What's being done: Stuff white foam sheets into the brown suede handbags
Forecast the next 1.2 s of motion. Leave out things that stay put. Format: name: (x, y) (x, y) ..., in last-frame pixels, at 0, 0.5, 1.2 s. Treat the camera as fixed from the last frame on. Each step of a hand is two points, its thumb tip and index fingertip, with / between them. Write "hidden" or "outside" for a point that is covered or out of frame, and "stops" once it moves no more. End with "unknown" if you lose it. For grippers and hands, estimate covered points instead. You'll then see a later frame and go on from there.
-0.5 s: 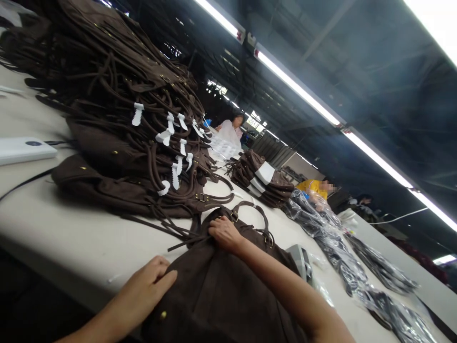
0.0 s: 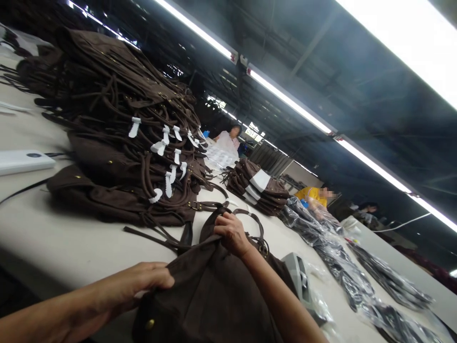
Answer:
brown suede handbag: (214, 295) (213, 290) (199, 288)
right hand: (214, 230)/(217, 237) (212, 228)/(215, 237) (203, 256)/(195, 237)

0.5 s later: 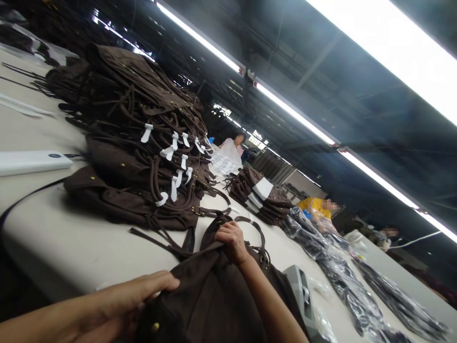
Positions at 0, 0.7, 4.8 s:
brown suede handbag: (214, 300) (199, 297) (205, 293)
right hand: (215, 234)/(218, 244) (204, 263)/(197, 243) outside

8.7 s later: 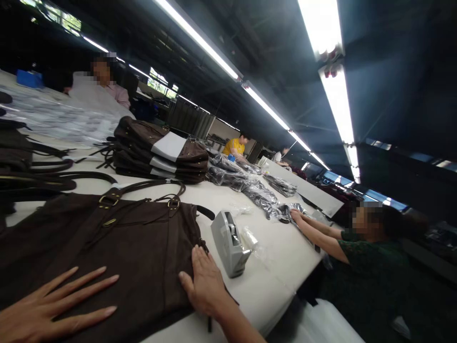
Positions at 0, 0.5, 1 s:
brown suede handbag: (107, 262) (107, 262) (94, 270)
right hand: (182, 277)/(194, 250) (167, 232)/(179, 216) (188, 224)/(201, 218)

